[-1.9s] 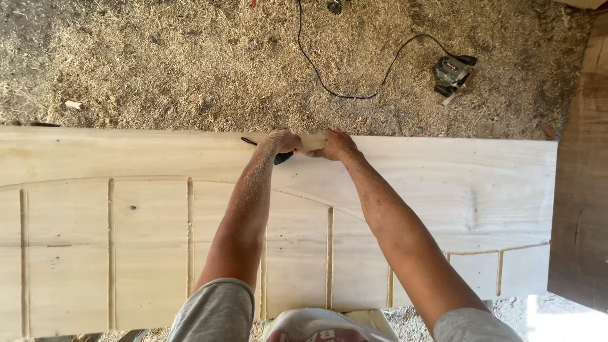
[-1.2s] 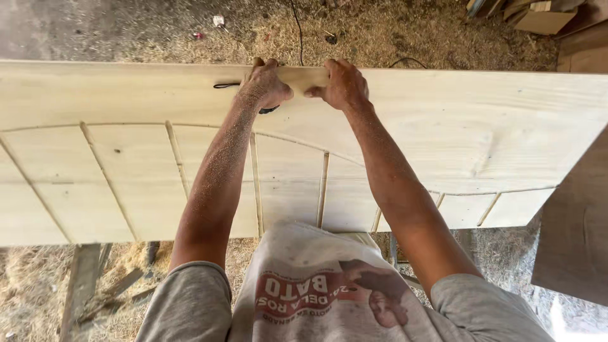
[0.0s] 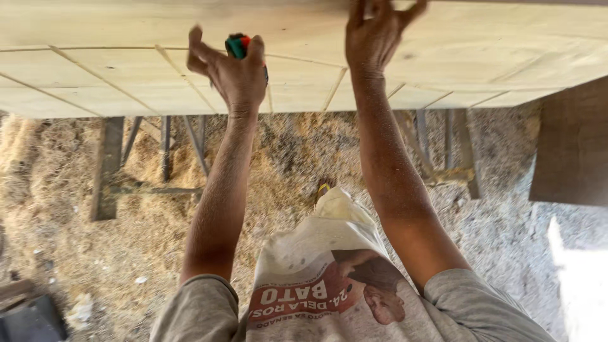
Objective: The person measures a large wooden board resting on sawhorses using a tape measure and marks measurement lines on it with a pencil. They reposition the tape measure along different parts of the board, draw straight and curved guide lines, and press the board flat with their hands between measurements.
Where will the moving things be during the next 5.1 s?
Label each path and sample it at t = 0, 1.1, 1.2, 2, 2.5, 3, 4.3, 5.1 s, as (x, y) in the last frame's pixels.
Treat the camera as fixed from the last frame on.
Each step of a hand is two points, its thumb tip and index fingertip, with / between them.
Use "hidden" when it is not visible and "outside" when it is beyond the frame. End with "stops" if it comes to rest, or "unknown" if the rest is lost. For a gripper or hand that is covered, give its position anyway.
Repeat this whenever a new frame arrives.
large wooden board: (290, 57) (285, 176) (276, 174) (279, 123) (288, 93) (501, 86) stops
tape measure: (239, 47) (240, 270) (244, 269) (247, 204) (246, 172) (369, 188) (509, 172) (494, 128)
left hand: (255, 40)/(186, 19) (230, 252)/(238, 252) (237, 253)/(243, 252) (242, 187)/(248, 188) (245, 154)/(249, 159) (384, 183)/(377, 170) (513, 155)/(504, 158) (484, 136)/(481, 134)
right hand: outside (343, 233)/(347, 235) (338, 234)/(344, 235) (327, 184)/(330, 187) (327, 150)/(333, 154) (383, 169)/(380, 177) (526, 136)/(526, 132) (488, 103)/(486, 110)

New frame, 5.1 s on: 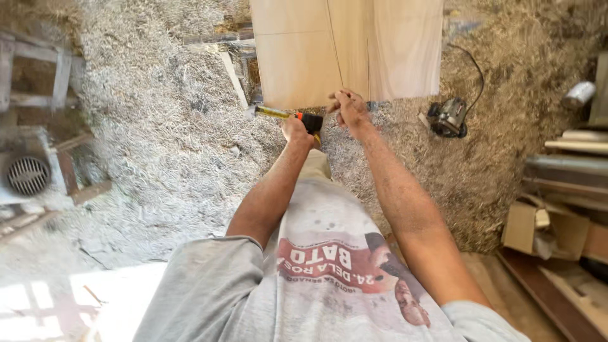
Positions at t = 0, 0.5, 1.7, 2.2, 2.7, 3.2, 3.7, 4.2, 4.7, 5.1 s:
tape measure: (310, 122) (320, 108) (337, 138) (291, 118) (296, 104) (290, 104) stops
yellow pencil: (333, 106) hidden hidden hidden (343, 94) (338, 89) (342, 90) (337, 89) stops
left hand: (298, 106)/(301, 107) (301, 103)/(304, 101) (323, 121)/(325, 125) (287, 120)/(290, 116) (297, 106)/(287, 101) (285, 103)/(277, 103) (285, 102)/(278, 95) (282, 101)/(277, 103) (285, 108)/(275, 99) (284, 106)/(275, 98)
right hand: (338, 96)/(331, 99) (348, 90)/(345, 96) (345, 89)/(354, 96) (329, 104)/(344, 107) (333, 101)/(340, 98) (333, 95)/(338, 94) (337, 99)/(338, 94) (337, 98)/(339, 91) (331, 104)/(337, 89) (332, 104)/(337, 89)

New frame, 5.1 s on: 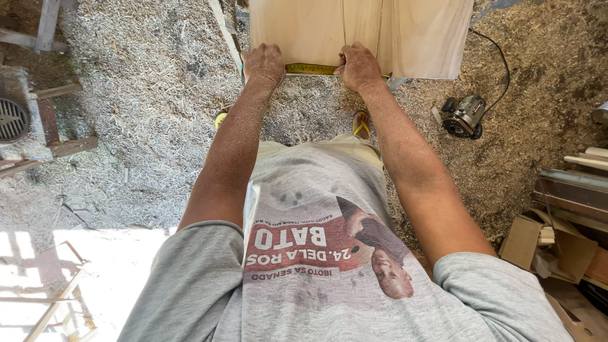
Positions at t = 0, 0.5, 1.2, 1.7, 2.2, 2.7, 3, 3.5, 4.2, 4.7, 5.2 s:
tape measure: (288, 68) (251, 76) (257, 77) (260, 77) (263, 78) (261, 78) (261, 77) (260, 75) (260, 72) (299, 82) (438, 113)
yellow pencil: (341, 58) (332, 64) (326, 68) (324, 64) (321, 77) (319, 78) (319, 78) (320, 74) (322, 72) (361, 70) (412, 56)
left hand: (280, 69)/(271, 58) (282, 68)/(277, 56) (287, 67)/(281, 59) (292, 69)/(286, 60) (292, 70)/(289, 59) (291, 71)/(287, 58) (290, 69)/(287, 57) (291, 63)/(287, 56) (295, 54)/(291, 52) (329, 60)/(317, 60) (472, 94)/(460, 105)
right hand: (335, 73)/(343, 57) (339, 50)/(337, 69) (323, 57)/(327, 66) (314, 64)/(320, 67) (313, 77)/(321, 75) (311, 78)/(321, 75) (311, 77)/(321, 76) (310, 74)/(320, 72) (312, 70)/(321, 69) (365, 52)/(358, 62) (495, 62)/(482, 76)

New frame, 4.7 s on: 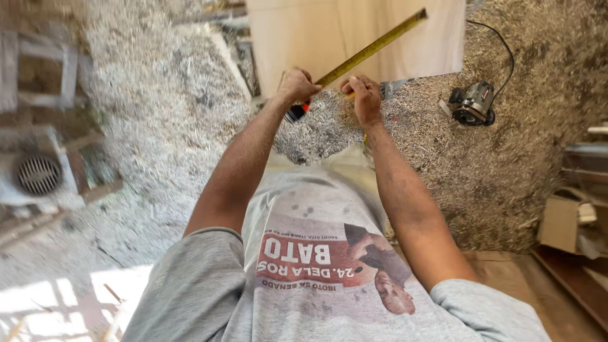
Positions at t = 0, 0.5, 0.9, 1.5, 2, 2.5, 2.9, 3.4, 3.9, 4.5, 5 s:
tape measure: (297, 111) (430, 122) (401, 101) (334, 135) (335, 129) (337, 132) (337, 132) (334, 134) (336, 131) (360, 110) (526, 34)
yellow pencil: (351, 94) (395, 75) (434, 58) (306, 78) (310, 83) (313, 81) (311, 82) (311, 82) (312, 84) (376, 32) outside
left hand: (321, 89)/(310, 90) (458, 100)/(449, 111) (395, 73)/(400, 80) (312, 122)/(318, 121) (313, 116)/(321, 116) (315, 119)/(323, 120) (316, 119)/(323, 120) (313, 122)/(320, 122) (314, 119)/(322, 120) (342, 89)/(349, 91) outside/(535, 6)
right hand: (352, 78)/(347, 87) (474, 69)/(465, 82) (454, 26)/(427, 51) (301, 87)/(301, 83) (308, 89)/(308, 87) (308, 90)/(310, 85) (307, 91)/(308, 86) (308, 91)/(309, 86) (308, 92)/(310, 87) (370, 36)/(371, 33) outside

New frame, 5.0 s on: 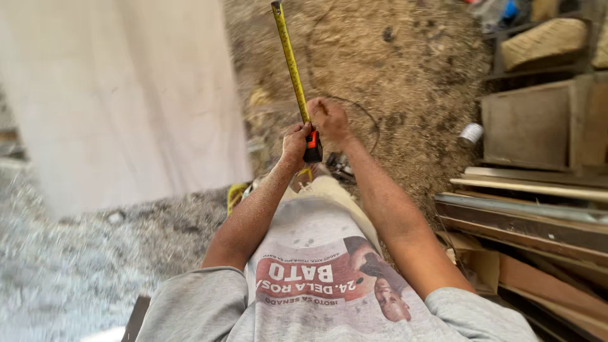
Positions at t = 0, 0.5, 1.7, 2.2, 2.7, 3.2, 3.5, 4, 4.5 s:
tape measure: (313, 147) (356, 74) outside outside outside outside outside outside outside
yellow pencil: (273, 90) (371, 26) outside outside outside outside outside outside outside
left hand: (310, 121)/(314, 127) (361, 40)/(364, 50) outside outside outside outside outside outside outside
right hand: (311, 105)/(311, 111) (360, 20)/(364, 28) outside outside outside outside outside outside outside

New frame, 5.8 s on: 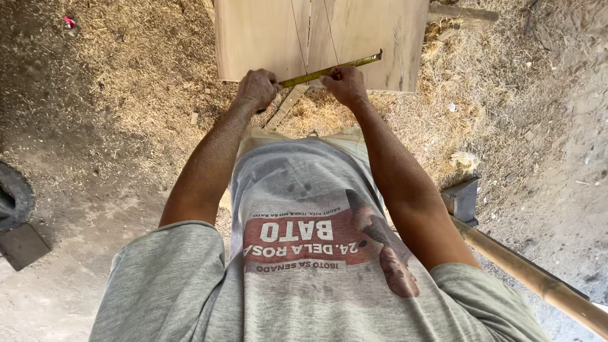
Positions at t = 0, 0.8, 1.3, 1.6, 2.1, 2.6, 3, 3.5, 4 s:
tape measure: (266, 98) (320, 103) (330, 107) (331, 108) (314, 119) (252, 96) (228, 100) (214, 93) (212, 85)
yellow pencil: (337, 74) (310, 53) (321, 63) (311, 69) (309, 79) (308, 88) (318, 79) (320, 72) (322, 71)
left hand: (286, 83)/(281, 86) (293, 90)/(299, 87) (302, 88)/(307, 86) (303, 94)/(303, 94) (294, 91)/(303, 96) (270, 87)/(263, 87) (255, 86)/(242, 85) (261, 83)/(243, 80) (261, 82)/(243, 76)
right hand: (318, 74)/(322, 78) (292, 50)/(300, 55) (305, 63)/(311, 68) (299, 62)/(303, 74) (302, 53)/(309, 74) (293, 86)/(297, 81) (306, 83)/(312, 78) stops

